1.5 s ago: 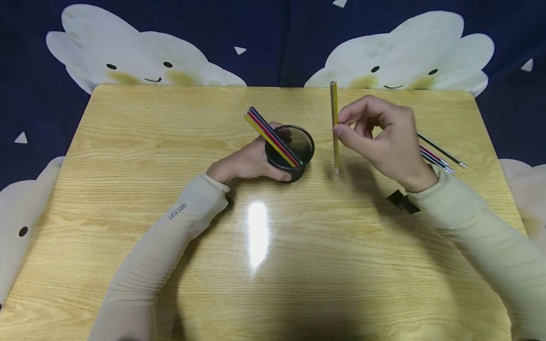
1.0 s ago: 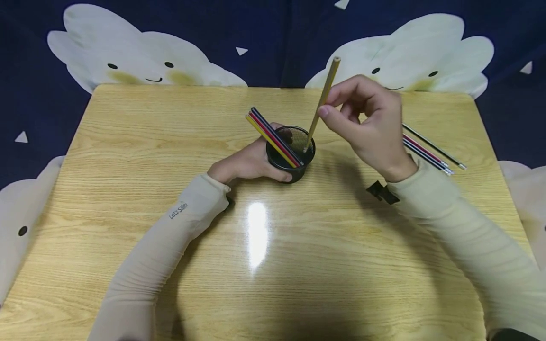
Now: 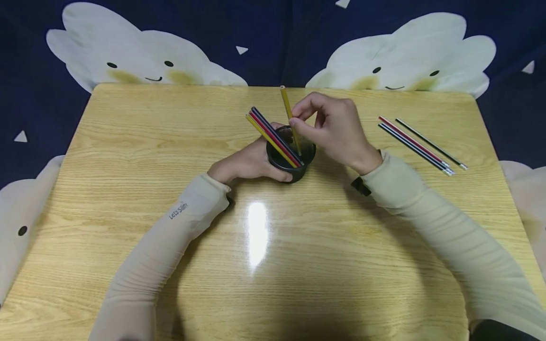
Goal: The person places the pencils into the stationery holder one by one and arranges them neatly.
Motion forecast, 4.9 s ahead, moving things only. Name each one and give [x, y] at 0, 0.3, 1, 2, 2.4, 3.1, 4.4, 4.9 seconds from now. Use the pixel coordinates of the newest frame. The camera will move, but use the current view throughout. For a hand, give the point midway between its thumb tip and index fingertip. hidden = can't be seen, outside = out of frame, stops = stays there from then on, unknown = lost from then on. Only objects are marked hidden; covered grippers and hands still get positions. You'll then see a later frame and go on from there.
yellow pencil: [291, 121] [288, 126] [282, 130] [278, 134] stops
right hand: [296, 118] [291, 122] [284, 125] [287, 128] [310, 126] [335, 138] [394, 144] [404, 143]

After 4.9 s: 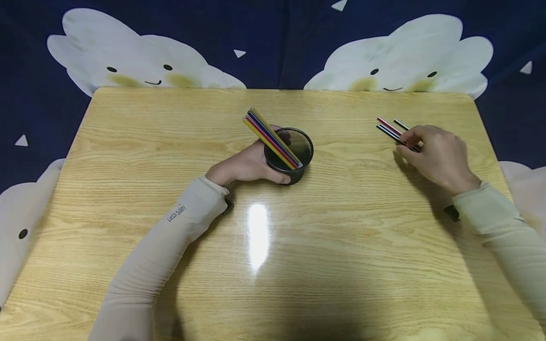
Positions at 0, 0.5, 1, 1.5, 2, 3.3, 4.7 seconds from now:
blue pencil: [413, 150] [413, 150] [413, 151] [412, 151] [412, 154] [373, 158] [349, 109]
right hand: [402, 144] [405, 146] [405, 145] [405, 146] [406, 147] [371, 149] [356, 111]

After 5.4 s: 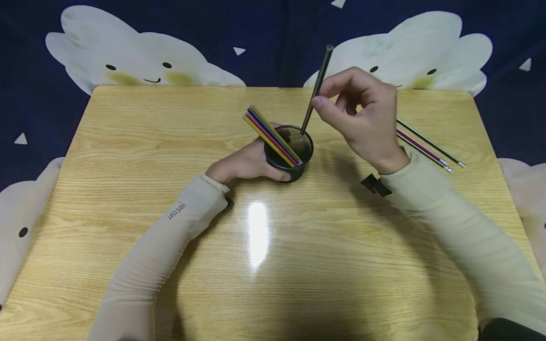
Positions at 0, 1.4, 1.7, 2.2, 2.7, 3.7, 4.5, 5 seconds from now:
blue pencil: [316, 91] [283, 124] [282, 124] [277, 129] stops
right hand: [321, 96] [286, 120] [284, 122] [279, 124] [280, 126] [333, 136] [380, 139] [397, 140]

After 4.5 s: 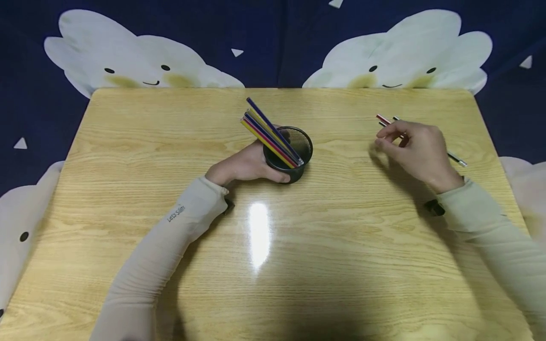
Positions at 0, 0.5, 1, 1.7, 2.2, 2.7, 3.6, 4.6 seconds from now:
dark green pencil: [404, 140] [404, 140] [404, 140] [413, 145] [415, 146] [412, 149] [368, 158] [345, 135]
right hand: [379, 139] [397, 140] [403, 139] [404, 139] [407, 138] [406, 140] [369, 142] [355, 126]

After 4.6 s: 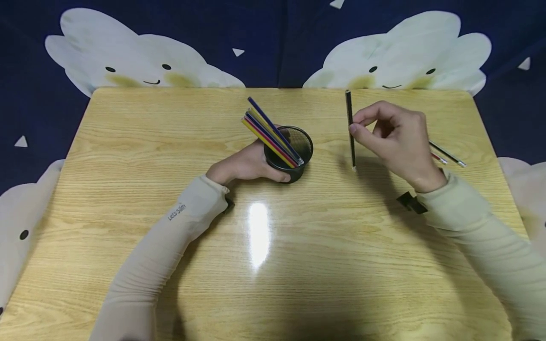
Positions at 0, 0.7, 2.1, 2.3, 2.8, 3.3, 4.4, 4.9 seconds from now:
dark green pencil: [351, 129] [347, 117] [300, 125] [293, 128] [279, 134] stops
right hand: [355, 125] [356, 114] [305, 121] [297, 123] [281, 130] [276, 130] [292, 128] [313, 135]

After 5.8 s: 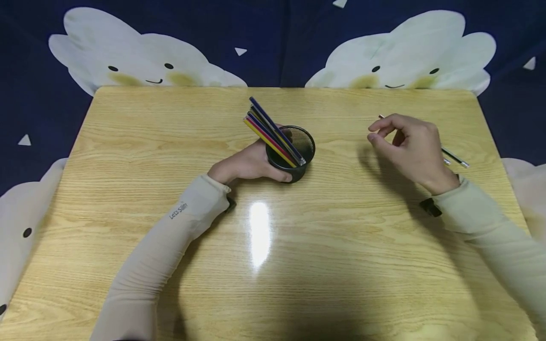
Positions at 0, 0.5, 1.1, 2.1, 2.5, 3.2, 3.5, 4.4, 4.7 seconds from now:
red pencil: [404, 134] [404, 134] [404, 134] [413, 139] [411, 140] [390, 144] [377, 144] [344, 133] [328, 125]
right hand: [374, 133] [401, 130] [407, 128] [408, 133] [407, 133] [386, 136] [374, 139] [345, 132] [330, 124]

